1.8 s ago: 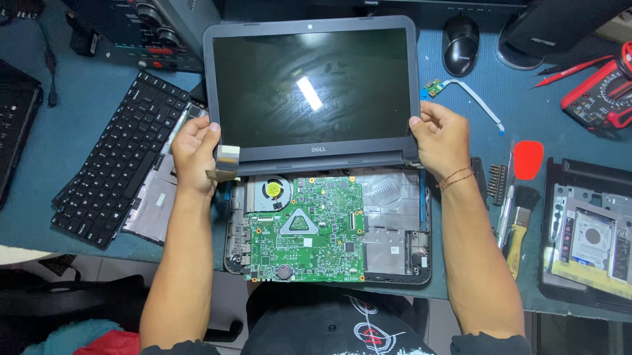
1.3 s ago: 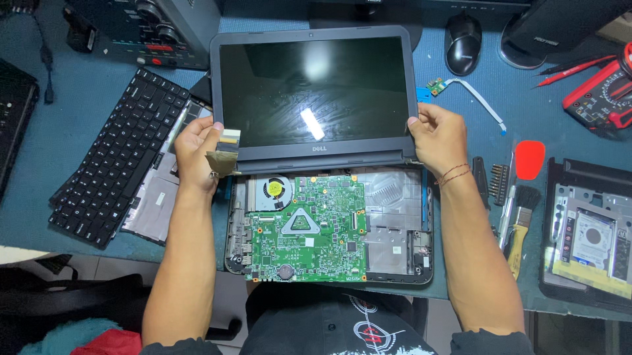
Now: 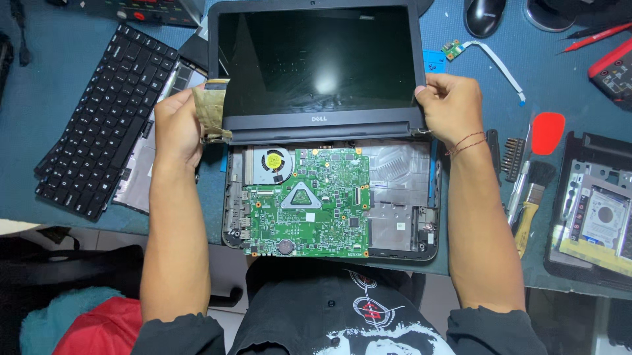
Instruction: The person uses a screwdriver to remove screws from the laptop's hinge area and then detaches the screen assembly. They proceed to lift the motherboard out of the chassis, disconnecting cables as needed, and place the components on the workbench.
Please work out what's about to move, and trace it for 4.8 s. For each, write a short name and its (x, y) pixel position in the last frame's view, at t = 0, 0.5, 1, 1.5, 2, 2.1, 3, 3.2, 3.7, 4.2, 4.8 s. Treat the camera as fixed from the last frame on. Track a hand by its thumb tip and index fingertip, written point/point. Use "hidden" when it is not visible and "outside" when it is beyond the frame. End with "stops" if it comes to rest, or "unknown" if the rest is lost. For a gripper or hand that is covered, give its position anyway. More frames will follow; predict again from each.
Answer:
green motherboard with cooling fan: (307, 202) (307, 202) (307, 202) (307, 202) (310, 204) (311, 204) (337, 189) (353, 187) (354, 163) (344, 158) (331, 149)
left hand: (213, 90)/(218, 87) (167, 94)/(183, 87) (242, 209)/(236, 203) (259, 214)/(240, 196) (258, 214)/(243, 198) (258, 214)/(243, 198) (266, 205)/(251, 176) (278, 202)/(268, 174) (287, 178)/(281, 155) (275, 176)/(269, 148) (268, 174)/(258, 140)
right hand: (422, 93)/(420, 85) (421, 86)/(426, 75) (450, 142)/(452, 132) (360, 197)/(379, 169) (358, 201)/(372, 176) (358, 203)/(373, 177) (403, 199)/(426, 164) (424, 199)/(464, 168) (425, 175)/(455, 142) (407, 160)/(431, 124) (387, 153)/(409, 116)

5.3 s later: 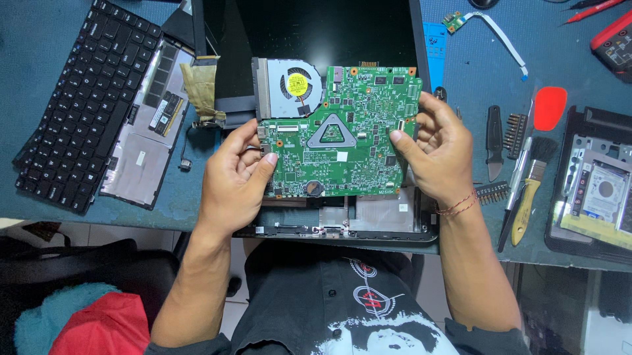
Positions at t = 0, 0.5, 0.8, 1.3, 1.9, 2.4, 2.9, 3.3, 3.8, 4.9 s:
green motherboard with cooling fan: (337, 130) (372, 202) (375, 188) (366, 169) (357, 154) (351, 154) stops
left hand: (270, 158)/(261, 125) (297, 211)/(286, 205) (296, 204)/(300, 206) (308, 190)/(302, 204) (293, 171)/(292, 189) (288, 170)/(291, 189) (287, 169)/(292, 186) (295, 174)/(298, 192) (288, 165)/(294, 178) (293, 154)/(302, 155)
right hand: (400, 134)/(420, 97) (445, 218)/(448, 188) (443, 196)/(453, 185) (430, 160)/(457, 142) (442, 167)/(448, 140) (429, 172)/(440, 139) (427, 164)/(438, 134) (425, 159)/(437, 132) (423, 157)/(434, 131) (429, 160)/(435, 134)

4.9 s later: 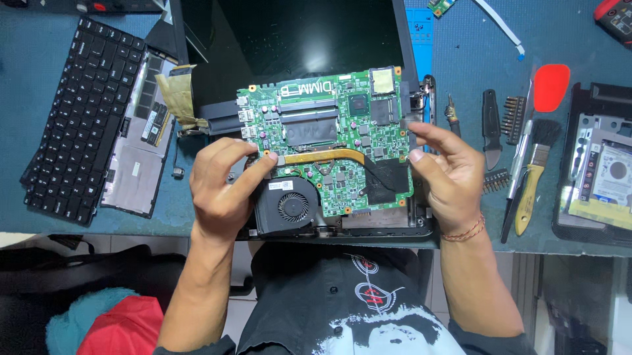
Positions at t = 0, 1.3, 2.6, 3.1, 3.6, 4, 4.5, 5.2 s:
green motherboard with cooling fan: (329, 150) (448, 129) (629, 174) (622, 174) (626, 170) (620, 176) stops
left hand: (268, 156)/(277, 157) (386, 153)/(384, 136) outside/(585, 144) outside/(597, 156) outside/(617, 158) (630, 200)/(608, 216) (51, 65)/(60, 68) (173, 60)/(158, 46)
right hand: (415, 152)/(420, 125) outside outside outside outside outside (414, 24)/(417, 8) (400, 39)/(402, 27)

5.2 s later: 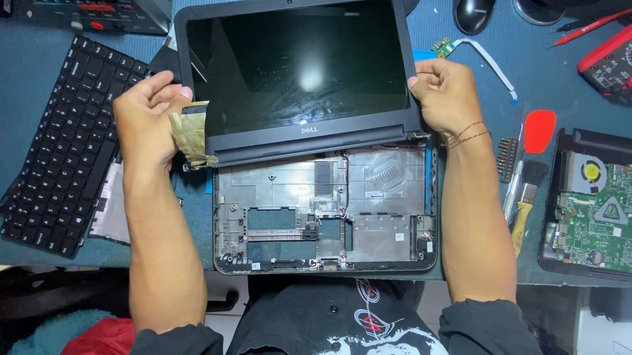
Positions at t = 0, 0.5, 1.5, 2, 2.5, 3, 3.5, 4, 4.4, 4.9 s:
Dell laptop screen assembly: (298, 71) (298, 67) (300, 62) (301, 67) (292, 65) (293, 65) (294, 68) (291, 68) (287, 64) (287, 59)
left hand: (189, 90)/(171, 74) (185, 87)/(172, 73) (155, 82)/(127, 50) (155, 83)/(170, 62) (143, 85)/(160, 72) (145, 86)/(161, 79) (148, 87)/(166, 70) (142, 89)/(161, 77) (140, 90)/(160, 80) (141, 88)/(159, 82)
right hand: (412, 79)/(413, 67) (416, 75)/(419, 60) (435, 57)/(449, 37) (442, 56)/(453, 44) (445, 58)/(456, 46) (447, 145)/(434, 129) (432, 147)/(432, 135) (430, 142)/(432, 130) (425, 139)/(428, 123) (422, 136)/(428, 120)

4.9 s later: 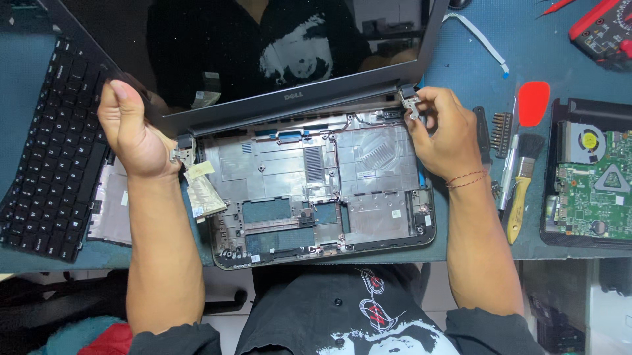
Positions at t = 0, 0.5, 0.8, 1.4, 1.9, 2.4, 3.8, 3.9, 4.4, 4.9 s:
Dell laptop screen assembly: (269, 47) (261, 39) (260, 37) (257, 40) (251, 38) (248, 38) (248, 37) (248, 38) (250, 40) (251, 43)
left hand: (120, 84)/(138, 76) (112, 79)/(128, 48) (111, 81)/(134, 68) (106, 83)/(123, 65) (103, 82)/(117, 63) (101, 82)/(115, 58) (102, 82)/(123, 101) (104, 79)/(123, 104) (102, 81)/(123, 101) (103, 82)/(126, 88)
right hand: (412, 117)/(416, 100) (405, 123)/(412, 90) (403, 124)/(417, 90) (389, 131)/(413, 88) (387, 123)/(406, 84) (384, 124)/(401, 82) (367, 125)/(403, 73) (362, 127)/(398, 73) (369, 117)/(389, 78) (357, 117)/(371, 76)

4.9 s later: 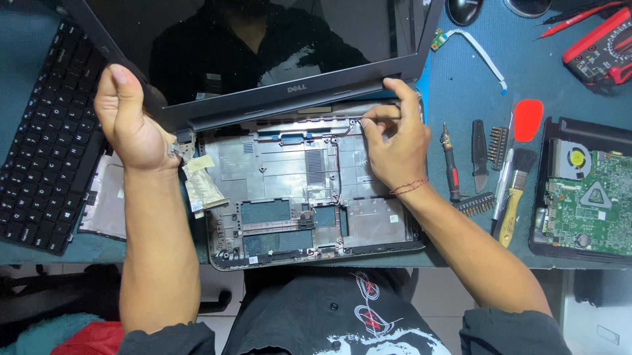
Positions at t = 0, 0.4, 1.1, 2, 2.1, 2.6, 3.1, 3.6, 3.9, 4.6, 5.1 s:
Dell laptop screen assembly: (272, 41) (276, 42) (280, 41) (278, 41) (277, 42) (280, 43) (272, 44) (274, 55) (276, 64) stops
left hand: (119, 68)/(142, 76) (125, 69)/(143, 84) (132, 68)/(146, 93) (134, 68)/(154, 60) (134, 67)/(154, 70) (136, 68)/(153, 87) (124, 68)/(140, 94) (126, 69)/(142, 88) (126, 69)/(138, 99) (116, 69)/(126, 102) (117, 70)/(127, 104)
right hand: (368, 122)/(386, 83) (368, 119)/(370, 116) (365, 117)/(370, 114) (364, 121)/(359, 115) (363, 121)/(358, 113) (364, 120)/(360, 112) (366, 118)/(362, 116) (365, 119)/(358, 120) (366, 137)/(363, 137) (339, 210)/(338, 197) (350, 193)/(347, 179)

